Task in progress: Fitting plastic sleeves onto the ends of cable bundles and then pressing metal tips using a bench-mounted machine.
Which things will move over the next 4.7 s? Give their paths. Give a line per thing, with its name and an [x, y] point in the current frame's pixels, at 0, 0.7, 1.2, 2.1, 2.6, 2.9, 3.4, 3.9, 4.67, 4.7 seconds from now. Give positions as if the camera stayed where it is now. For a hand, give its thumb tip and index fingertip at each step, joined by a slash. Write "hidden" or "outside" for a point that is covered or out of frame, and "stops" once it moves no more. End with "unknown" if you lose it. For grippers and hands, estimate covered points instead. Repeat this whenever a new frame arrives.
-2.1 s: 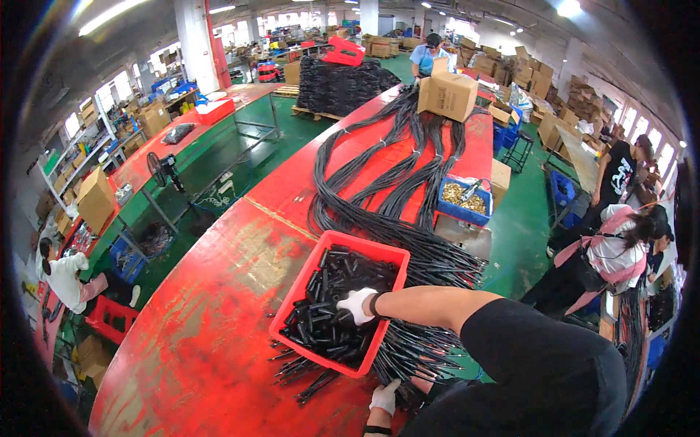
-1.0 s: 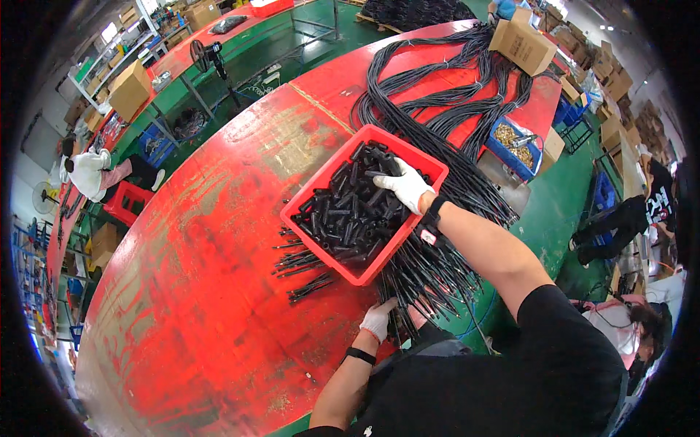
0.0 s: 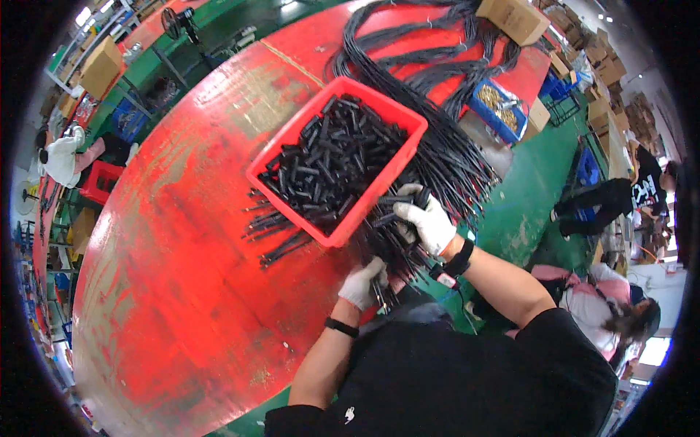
handful of black plastic sleeves: [407, 201] [398, 269] [406, 280] [420, 301] [380, 246] [394, 262] [414, 297] [414, 296] [395, 258] [394, 266]
left hand: [380, 258]/[381, 264] [382, 266]/[379, 259] [373, 265]/[374, 265] [383, 266]/[380, 263] [361, 266]/[366, 269] [368, 268]/[372, 266] [381, 264]/[382, 264] [385, 263]/[384, 263] [374, 264]/[378, 268] [378, 265]/[380, 268]
right hand: [398, 208]/[398, 198] [386, 276]/[384, 274] [405, 296]/[402, 293] [421, 317]/[422, 317] [378, 264]/[381, 255] [388, 277]/[388, 272] [411, 314]/[416, 308] [412, 315]/[416, 308] [391, 267]/[395, 261] [394, 276]/[398, 269]

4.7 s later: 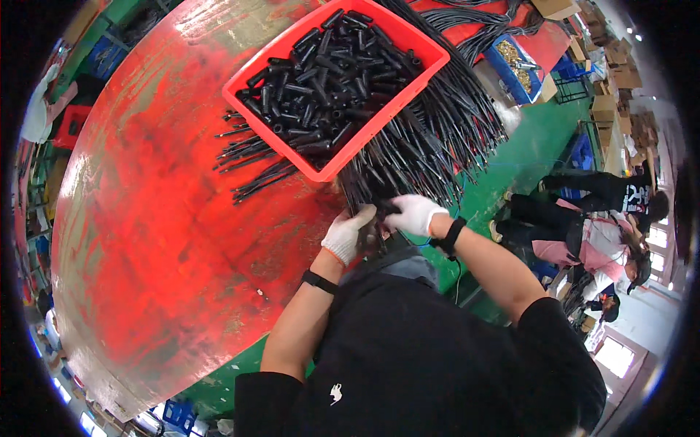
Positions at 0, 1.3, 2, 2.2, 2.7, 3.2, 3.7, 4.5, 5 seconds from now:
handful of black plastic sleeves: [387, 210] [399, 246] [378, 202] [382, 193] [389, 214] [399, 233] [397, 248] [369, 197] [402, 198]
left hand: [371, 207]/[372, 211] [370, 208]/[368, 204] [351, 203]/[354, 209] [350, 203]/[356, 208] [370, 211]/[369, 206] [366, 205]/[366, 205] [373, 205]/[371, 202] [348, 200]/[355, 203] [368, 202]/[369, 203]
right hand: [387, 222]/[391, 213] [403, 267]/[400, 254] [370, 209]/[376, 211] [373, 180]/[371, 184] [385, 225]/[384, 206] [390, 245]/[392, 227] [393, 263]/[391, 245] [363, 204]/[368, 198] [395, 198]/[394, 196]

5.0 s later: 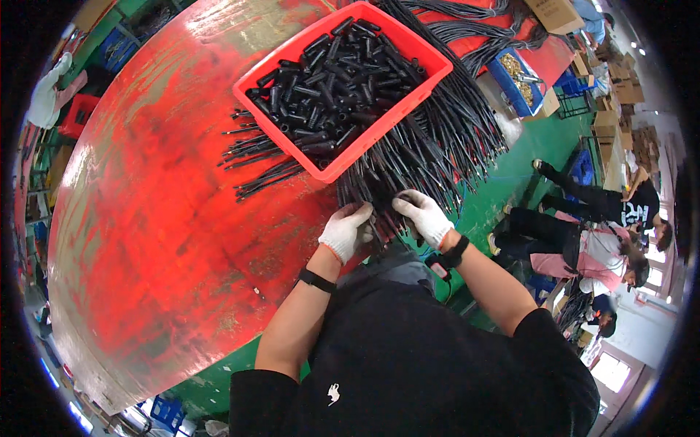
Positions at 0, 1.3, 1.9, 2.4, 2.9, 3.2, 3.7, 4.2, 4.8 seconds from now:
red plastic bin of black sleeves: [342, 90] [342, 90] [342, 90] [342, 90] [339, 86] [333, 95] [191, 247] [180, 297] [182, 267]
bundle of black cables: [361, 189] [361, 191] [351, 193] [390, 193] [390, 193] [390, 193] [390, 193] [390, 193] hidden
left hand: [369, 205]/[370, 206] [353, 200]/[360, 205] [373, 230]/[367, 213] [333, 213]/[322, 212] [285, 133]/[287, 134] [281, 154]/[280, 155] [204, 319]/[202, 315] [224, 332]/[227, 333] [315, 396]/[318, 394]
right hand: [395, 203]/[395, 201] [368, 218]/[374, 203] [342, 208]/[354, 195] [421, 168]/[417, 183] [436, 221]/[434, 229] [436, 211]/[433, 223] [390, 205]/[387, 217] [183, 245]/[192, 253] [211, 367]/[208, 365]

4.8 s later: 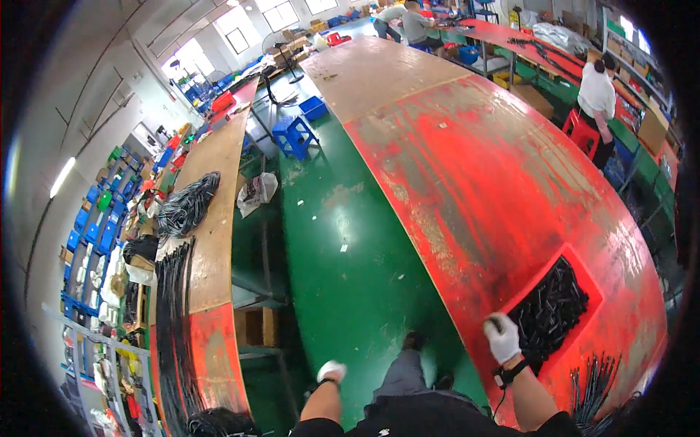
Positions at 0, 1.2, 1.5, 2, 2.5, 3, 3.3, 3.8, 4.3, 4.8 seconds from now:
blue plastic stool: [294, 137] [294, 137] [294, 137] [294, 137] [294, 137] [298, 132] [309, 116] [294, 116] [280, 125] [291, 135]
left hand: [343, 368]/[340, 368] [287, 266]/[289, 272] [282, 214]/[283, 218] [265, 172]/[266, 177] [261, 155]/[262, 161] [256, 132]/[257, 137] [260, 124]/[261, 127] [286, 115]/[285, 118] [311, 119]/[309, 116] [328, 109]/[329, 107]
right hand: [488, 326]/[488, 321] [340, 189]/[346, 192] [315, 153]/[320, 155] [323, 137]/[329, 139] [310, 128]/[314, 133] [306, 121]/[306, 130] [314, 105]/[317, 116] [294, 102]/[293, 113] [280, 110]/[277, 112] [291, 118]/[283, 124]

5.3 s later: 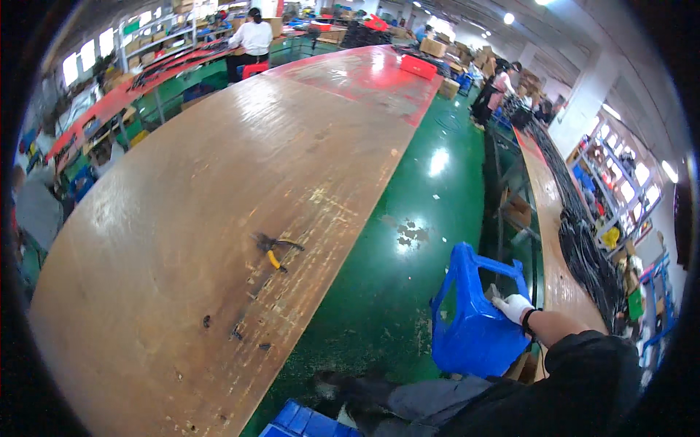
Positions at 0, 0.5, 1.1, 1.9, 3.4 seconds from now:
blue plastic stool: [479, 317] [511, 259] [504, 180] [495, 119] [471, 90]
blue bin of black scraps: [306, 424] [331, 431] [376, 304] [441, 152] [439, 110]
left hand: [305, 424]/[299, 424] [370, 423]/[351, 433] [401, 308]/[395, 312] [461, 155]/[449, 155] [450, 106]/[445, 108]
right hand: [494, 300]/[505, 312] [538, 231]/[536, 246] [522, 173]/[520, 187] [506, 118]/[504, 127] [479, 83]/[479, 89]

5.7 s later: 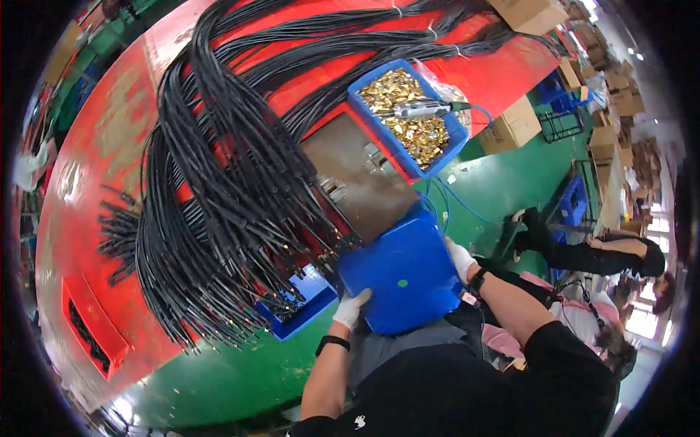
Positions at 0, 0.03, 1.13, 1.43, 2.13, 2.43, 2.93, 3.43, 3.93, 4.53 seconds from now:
blue plastic stool: [400, 273] [398, 274] [408, 245] [418, 261] hidden hidden hidden hidden hidden hidden
left hand: [367, 286]/[365, 279] [362, 287]/[362, 282] [384, 263]/[375, 257] [384, 266]/[385, 263] [412, 254]/[396, 250] [351, 257]/[343, 257] [346, 235]/[358, 239] [340, 238]/[352, 243] [344, 246]/[355, 249] [340, 240]/[352, 246]
right hand: [448, 237]/[437, 249] [443, 238]/[432, 251] [447, 193]/[450, 191] [428, 200]/[425, 200] [431, 230]/[427, 224] [471, 195]/[453, 187] [342, 211]/[325, 213] [337, 232]/[319, 230] stops

